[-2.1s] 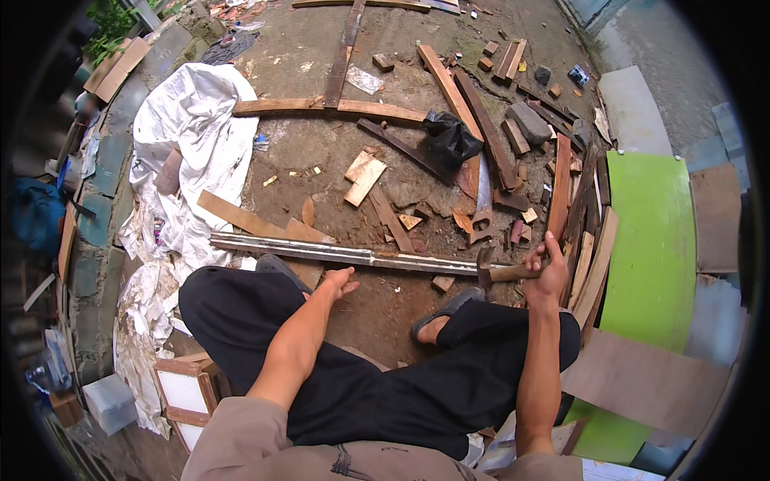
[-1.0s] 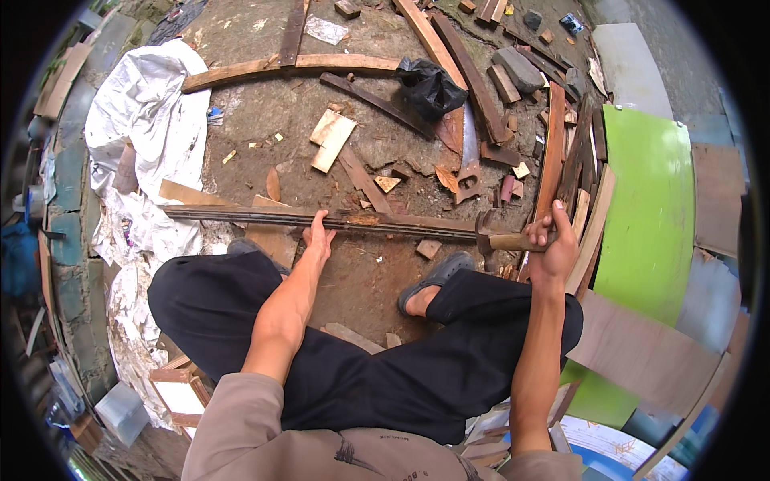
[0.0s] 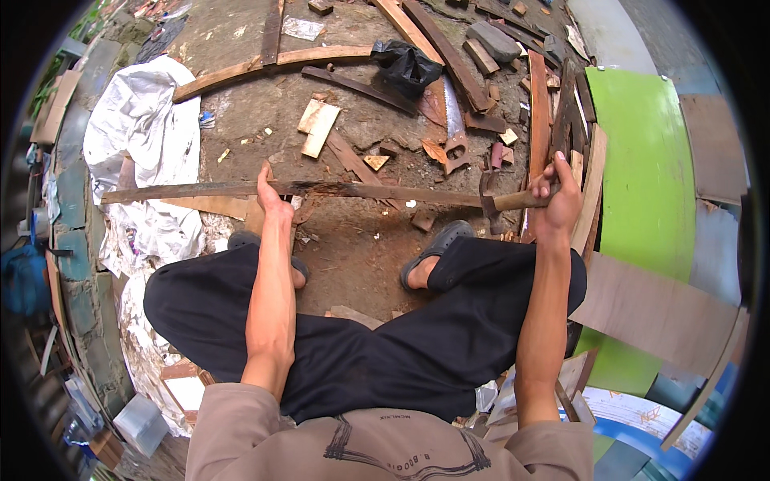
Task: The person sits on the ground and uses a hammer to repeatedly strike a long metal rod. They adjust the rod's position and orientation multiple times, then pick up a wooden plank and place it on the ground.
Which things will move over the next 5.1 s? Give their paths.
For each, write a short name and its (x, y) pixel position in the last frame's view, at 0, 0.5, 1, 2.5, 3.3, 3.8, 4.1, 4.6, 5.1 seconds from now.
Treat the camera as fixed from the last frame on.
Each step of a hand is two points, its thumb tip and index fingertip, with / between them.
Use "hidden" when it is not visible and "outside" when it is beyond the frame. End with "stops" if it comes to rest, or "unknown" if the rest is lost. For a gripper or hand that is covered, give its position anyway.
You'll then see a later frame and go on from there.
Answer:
long wooden plank with metal track: (307, 189) (287, 190) (303, 211) (302, 212) (295, 207) (295, 211) (290, 210) (283, 211) (278, 211)
claw hammer with wooden handle: (513, 201) (516, 200) (512, 201) (471, 206) (412, 223) (405, 243) (398, 245) (397, 242) (372, 185)
left hand: (262, 165)/(274, 171) (236, 185)/(216, 213) (254, 208)/(236, 214) (334, 216)/(330, 206) (340, 229)/(333, 193) (344, 241)/(333, 200) (342, 236)/(332, 198) (346, 235)/(334, 199) (329, 232)/(316, 201)
right hand: (562, 155)/(552, 169) (567, 156)/(556, 166) (562, 157)/(553, 170) (515, 159)/(506, 181) (448, 189)/(430, 204) (410, 234)/(409, 241) (396, 247)/(398, 250) (394, 258)/(403, 264) (380, 212)/(386, 190)

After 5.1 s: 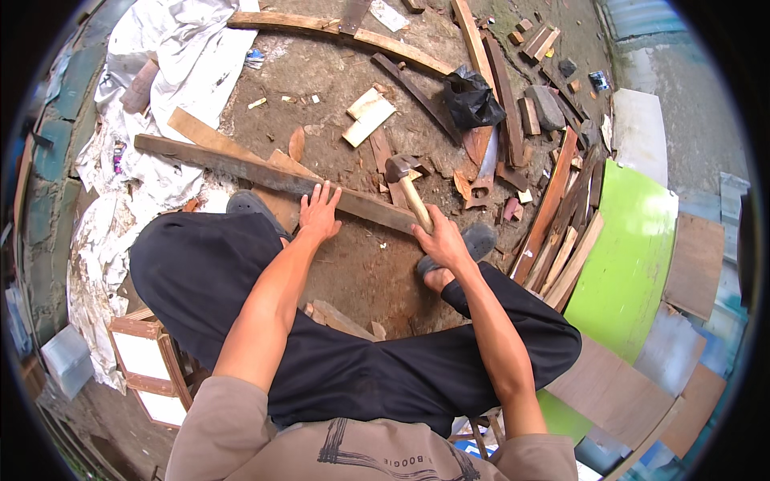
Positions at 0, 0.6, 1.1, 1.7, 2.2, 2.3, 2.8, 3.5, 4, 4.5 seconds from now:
long wooden plank with metal track: (295, 184) (294, 184) (293, 185) (296, 186) (300, 184) (299, 186) (299, 185) (300, 185) (306, 190) (301, 200)
claw hammer with wooden handle: (414, 200) (419, 207) (412, 205) (416, 207) (408, 209) (410, 206) (414, 208) (432, 219) (460, 296) (449, 288)
right hand: (414, 228)/(423, 209) (420, 232)/(427, 215) (415, 228)/(422, 211) (414, 229)/(424, 217) (408, 232)/(417, 219) (408, 229)/(418, 215) (406, 227)/(417, 219) (421, 232)/(426, 232) (453, 320)/(458, 311) (441, 311)/(451, 301)

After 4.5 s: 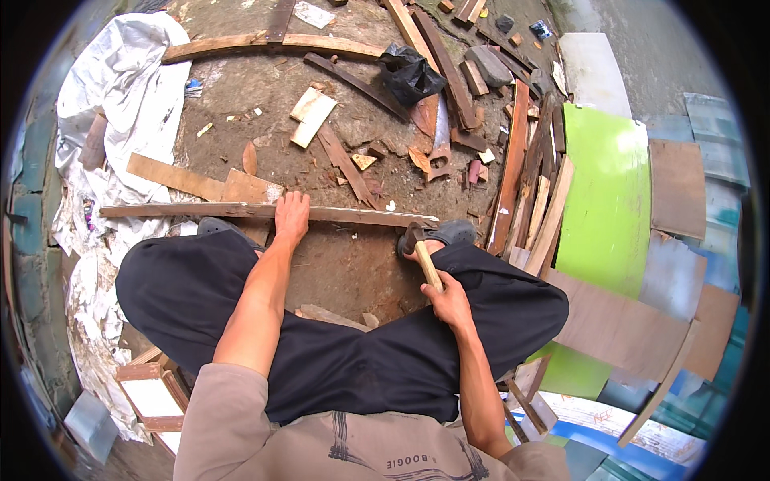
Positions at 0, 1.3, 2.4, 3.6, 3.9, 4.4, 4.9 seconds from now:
claw hammer with wooden handle: (427, 262) (404, 260) (369, 273) (361, 217) (343, 216) (370, 231) (420, 236)
left hand: (302, 218)/(303, 201) (305, 214)/(306, 200) (300, 244)/(291, 215) (316, 246)/(295, 217) (318, 245)/(295, 216) (315, 246)/(296, 216) (321, 233)/(301, 219)
right hand: (424, 286)/(433, 274) (407, 287)/(416, 268) (385, 296)/(374, 275) (355, 223)/(364, 219) (337, 223)/(346, 217) (365, 245)/(373, 237) (427, 240)/(428, 243)

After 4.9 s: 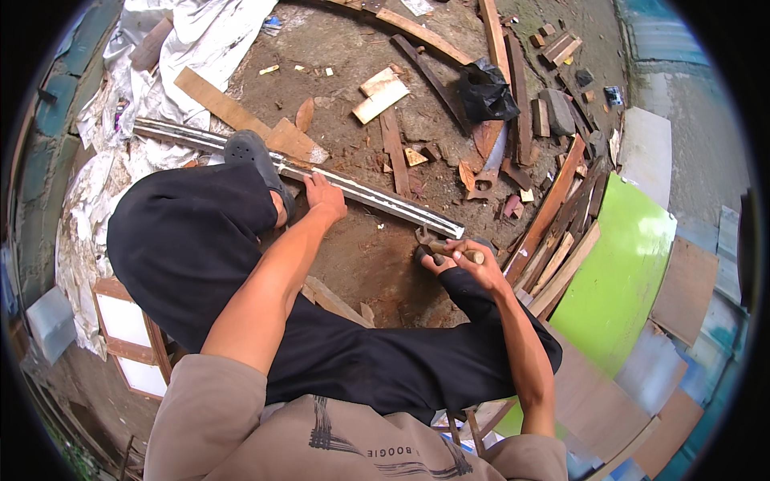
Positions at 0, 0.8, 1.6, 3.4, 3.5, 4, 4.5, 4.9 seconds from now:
long wooden plank with metal track: (301, 171) (322, 171) (322, 171) (321, 180) (326, 185) (318, 187) (336, 158) (332, 146)
claw hammer with wooden handle: (448, 249) (427, 299) (416, 310) (422, 303) (425, 297) (439, 283) (434, 290) (420, 294)
left hand: (349, 211)/(332, 190) (381, 246)/(379, 253) (370, 239)/(361, 247) (365, 221)/(375, 188) (372, 217)/(386, 186) (383, 212)/(395, 191) (407, 201)/(414, 175) (410, 203)/(396, 180)
right hand: (454, 255)/(453, 257) (402, 327)/(410, 317) (390, 333)/(395, 321) (404, 335)/(402, 325) (408, 329)/(404, 319) (424, 317)/(421, 310) (413, 323)/(411, 312) (399, 319)/(400, 302)

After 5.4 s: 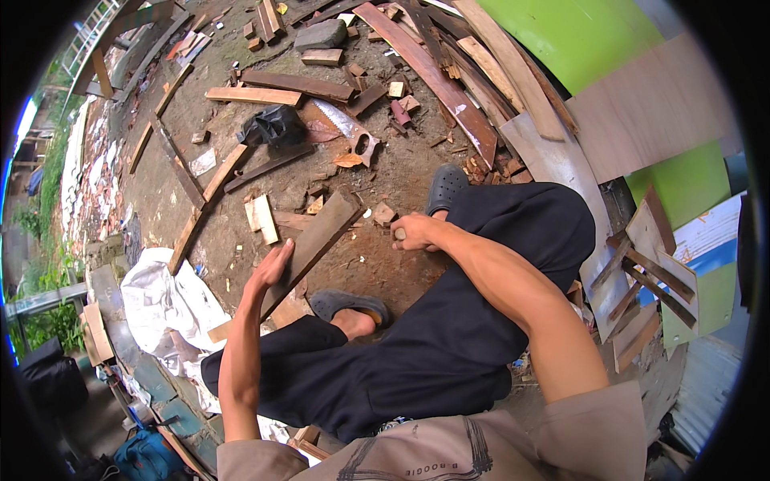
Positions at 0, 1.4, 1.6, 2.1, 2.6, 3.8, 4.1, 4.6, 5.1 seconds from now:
long wooden plank with metal track: (286, 268) (302, 278) (317, 266) (319, 265) (322, 275) (320, 271) (320, 271) hidden hidden
claw hammer with wooden handle: (402, 236) (420, 219) (426, 228) (419, 230) (420, 229) (421, 249) (419, 225) (420, 220) (412, 213)
left hand: (289, 240)/(285, 258) (331, 266)/(317, 252) (349, 259)/(336, 243) (346, 265)/(332, 249) (352, 265)/(336, 257) (360, 270)/(344, 245) (361, 272)/(347, 247) unknown
right hand: (395, 250)/(392, 235) (426, 235)/(435, 236) (440, 244)/(445, 249) (420, 244)/(428, 242) (425, 243)/(431, 245) (416, 260)/(418, 263) (410, 233)/(414, 245) (412, 232)/(420, 239) (405, 223)/(414, 228)

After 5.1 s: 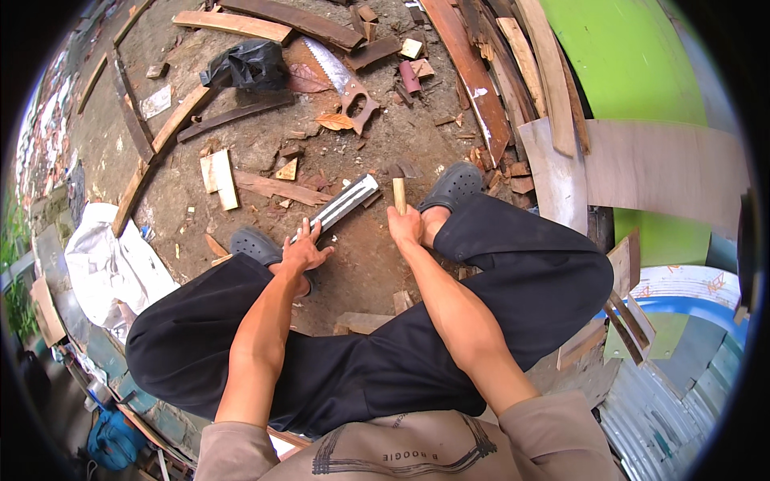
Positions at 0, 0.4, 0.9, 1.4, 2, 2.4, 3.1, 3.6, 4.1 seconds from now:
claw hammer with wooden handle: (399, 196) (401, 194) (411, 158) (405, 178) (401, 167) (406, 171) (493, 126) (473, 156) (472, 165)
right hand: (390, 207)/(398, 212) (392, 203)/(399, 209) (398, 174)/(403, 181) (392, 192)/(397, 197) (391, 186)/(394, 191) (394, 188)/(396, 192) (503, 159)/(517, 155) (483, 183)/(503, 176) (473, 187)/(497, 195)

